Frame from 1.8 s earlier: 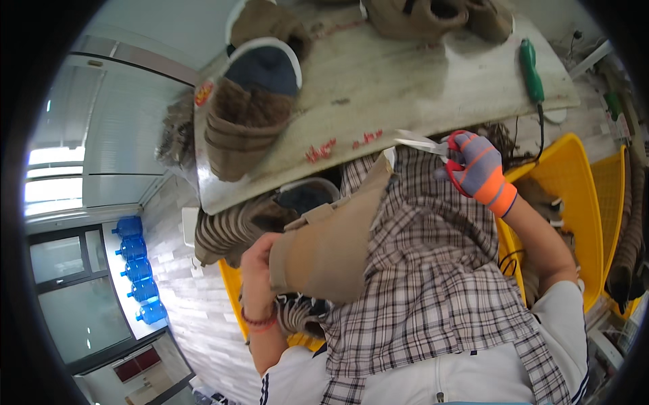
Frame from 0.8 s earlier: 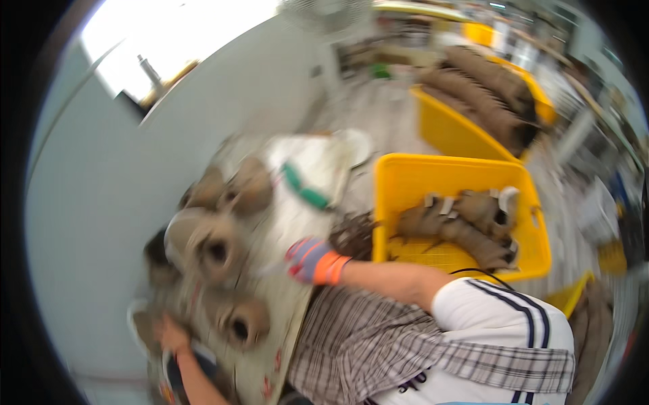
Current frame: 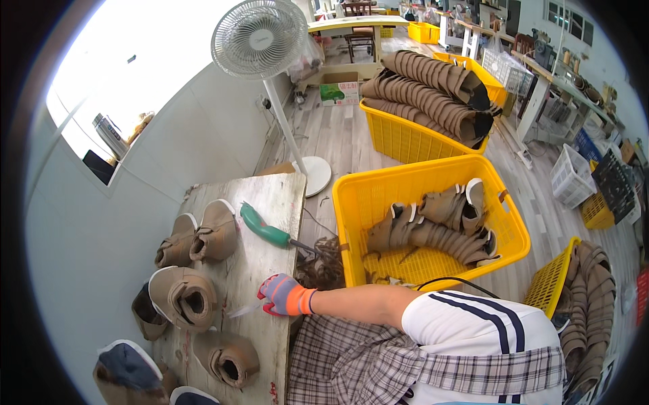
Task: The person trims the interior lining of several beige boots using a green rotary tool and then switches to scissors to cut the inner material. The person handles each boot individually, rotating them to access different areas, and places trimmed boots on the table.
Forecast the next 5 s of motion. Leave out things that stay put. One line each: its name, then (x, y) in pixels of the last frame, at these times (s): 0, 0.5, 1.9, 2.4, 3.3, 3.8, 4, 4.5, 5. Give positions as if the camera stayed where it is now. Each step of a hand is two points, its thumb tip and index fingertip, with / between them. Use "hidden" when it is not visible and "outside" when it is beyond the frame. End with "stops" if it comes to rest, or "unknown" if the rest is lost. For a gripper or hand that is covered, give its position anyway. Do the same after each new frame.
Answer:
red-handled scissors: (253, 307) (260, 291) outside outside outside outside outside outside outside
beige fur-lined boot upper: (134, 375) outside outside outside outside outside outside outside outside
right hand: (268, 308)/(264, 296) (273, 299)/(268, 286) (332, 402)/(330, 400) (334, 404)/(332, 403) (345, 401)/(339, 397) (337, 404)/(328, 401) (338, 402)/(330, 399) (316, 397)/(304, 391) (308, 397)/(304, 393)

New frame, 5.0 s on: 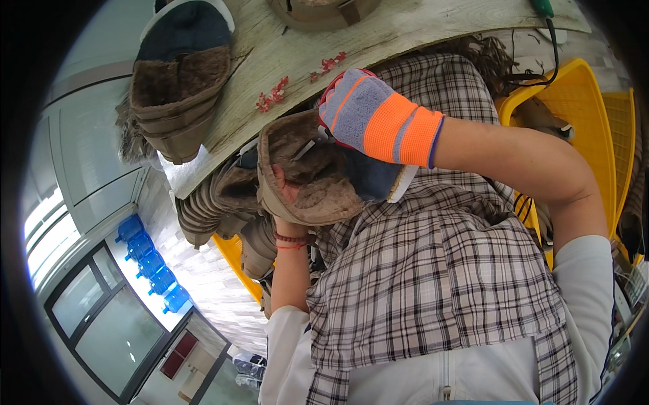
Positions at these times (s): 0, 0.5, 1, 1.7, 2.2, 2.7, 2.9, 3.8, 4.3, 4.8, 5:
red-handled scissors: (318, 139) (393, 66) outside outside outside outside outside outside (411, 98) (406, 128) (422, 109)
beige fur-lined boot upper: (324, 170) (314, 176) outside outside outside stops
beige fur-lined boot upper: hidden outside outside outside (167, 3) outside hidden (403, 167) (369, 155) (364, 139) (338, 145)
left hand: (274, 164)/(284, 145) (252, 195)/(258, 165) outside outside (157, 20)/(148, 14) outside unknown
right hand: (346, 124)/(349, 115) (411, 79)/(415, 51) outside outside outside outside outside outside (429, 101)/(432, 80) (420, 138)/(424, 121) (436, 122)/(441, 101)

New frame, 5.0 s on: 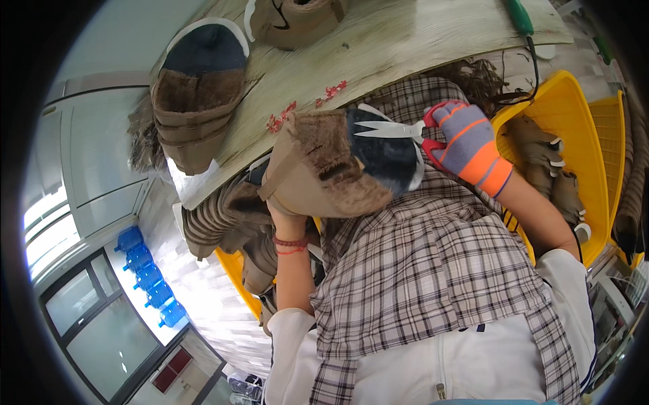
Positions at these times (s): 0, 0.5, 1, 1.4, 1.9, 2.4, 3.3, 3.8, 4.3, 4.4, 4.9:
red-handled scissors: (414, 131) (355, 149) (355, 152) (351, 153) (369, 176) (376, 185) (367, 199) (359, 194) (346, 197) (346, 198) (389, 101)
beige fur-lined boot upper: (340, 164) (348, 185) (350, 187) (350, 189) (337, 186) (339, 189) (335, 186) (332, 185) (330, 187) (331, 187) (343, 183)
left hand: (281, 178)/(289, 157) (291, 180)/(299, 156) (289, 177)/(303, 161) (291, 186)/(306, 163) (296, 215)/(305, 203) (303, 221)/(314, 213) (305, 223)/(313, 217) (316, 227)/(313, 216) (305, 222)/(313, 216) (306, 222)/(314, 217) (312, 215)/(306, 199)
right hand: (426, 142)/(430, 122) (378, 149)/(380, 129) (376, 149)/(378, 130) (379, 145)/(376, 130) (393, 178)/(390, 158) (395, 187)/(395, 167) (397, 191)/(398, 182) (387, 182)/(387, 178) (373, 181)/(373, 176) (371, 183)/(372, 178) (407, 120)/(410, 92)

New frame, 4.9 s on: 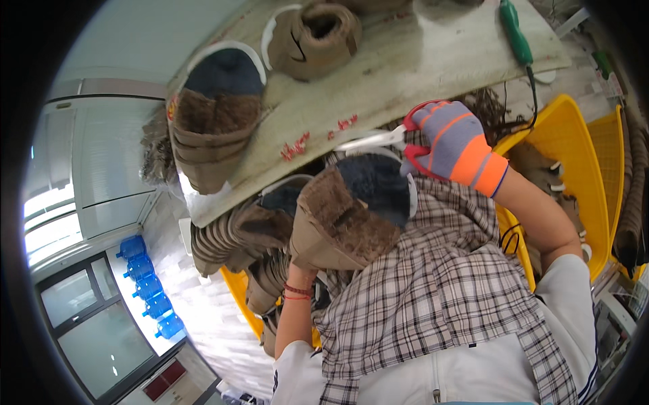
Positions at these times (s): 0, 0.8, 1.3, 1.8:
red-handled scissors: (396, 137) (447, 44) stops
beige fur-lined boot upper: (350, 211) (316, 26) (274, 30) (273, 11)
left hand: (319, 240)/(315, 225) outside (258, 16)/outside outside
right hand: (412, 154)/(415, 128) (454, 58)/(465, 49) (454, 59)/(463, 51) (454, 59)/(463, 54)

